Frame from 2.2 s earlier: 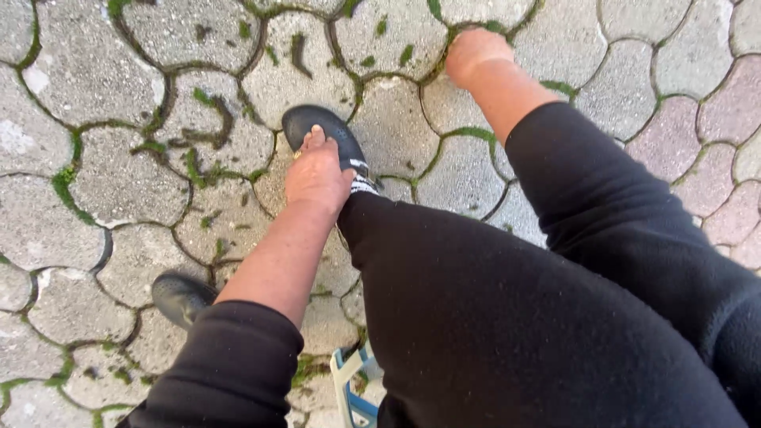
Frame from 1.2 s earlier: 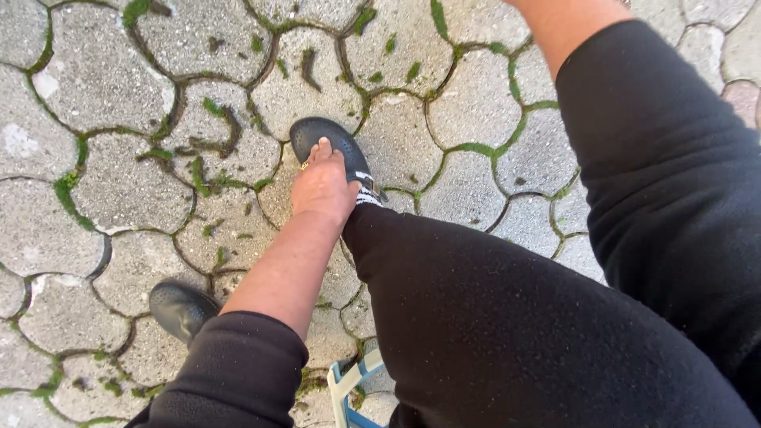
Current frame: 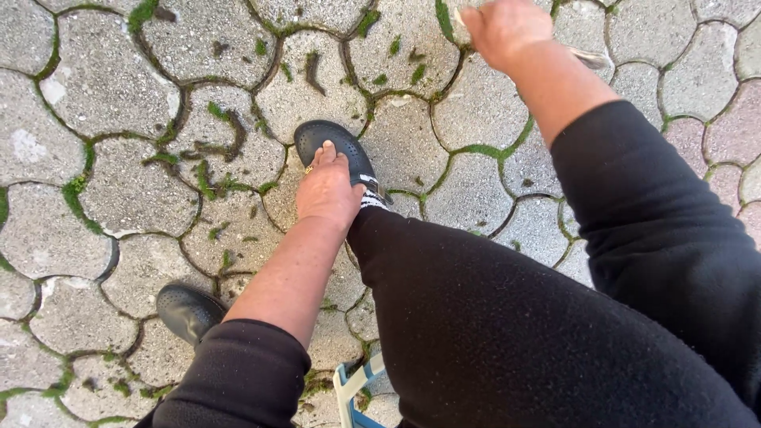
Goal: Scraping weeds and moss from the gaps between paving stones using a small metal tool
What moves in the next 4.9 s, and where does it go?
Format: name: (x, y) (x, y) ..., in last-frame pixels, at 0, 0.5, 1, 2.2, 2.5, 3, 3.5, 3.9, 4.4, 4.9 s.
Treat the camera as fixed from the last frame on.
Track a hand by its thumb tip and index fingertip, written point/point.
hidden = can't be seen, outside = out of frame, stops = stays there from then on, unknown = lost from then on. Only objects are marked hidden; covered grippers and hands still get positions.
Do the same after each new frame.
small metal scraping tool: (583, 56) (503, 247) (484, 231) (501, 178) (507, 160) hidden hidden hidden hidden hidden
right hand: (462, 21)/(475, 49) (495, 190)/(497, 194) (492, 180)/(485, 184) (494, 152)/(499, 166) (505, 154)/(503, 171) (544, 121)/(553, 141) (544, 141)/(547, 143) (536, 126)/(548, 139) (530, 138)/(530, 141) (507, 157)/(510, 164)

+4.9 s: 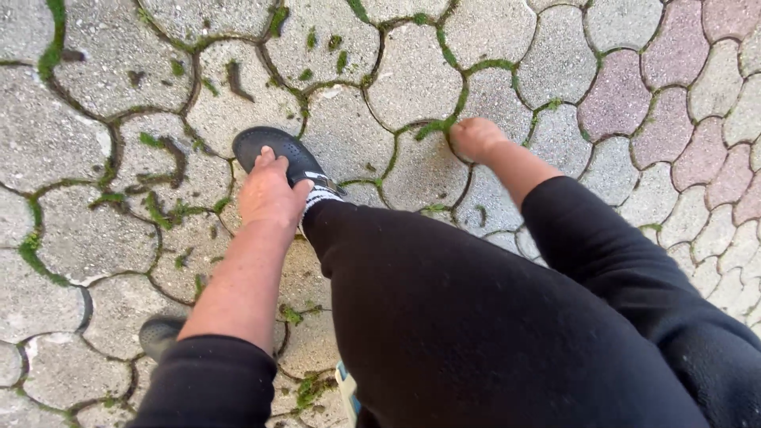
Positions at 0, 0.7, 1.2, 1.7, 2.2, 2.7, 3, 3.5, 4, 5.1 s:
small metal scraping tool: hidden hidden hidden (401, 134) (468, 152) (532, 170) (530, 168) (545, 141) (485, 174) (481, 185)
strip of green moss: (433, 127) (433, 127) (433, 127) (377, 151) stops
left hand: (310, 189)/(287, 163) (312, 189)/(289, 162) (313, 192)/(289, 165) (314, 189)/(289, 162) (313, 189)/(289, 162) (313, 189)/(289, 162) (312, 188)/(289, 160) (315, 189)/(290, 161) (313, 190)/(288, 162) (372, 225)/(298, 148)
right hand: (458, 132)/(464, 139) (463, 119)/(471, 131) (450, 134)/(452, 141) (391, 144)/(405, 147) (481, 117)/(491, 124) (454, 141)/(471, 145) (448, 131)/(465, 147) (453, 111)/(481, 114) (404, 158)/(422, 160) (426, 169)/(425, 164)

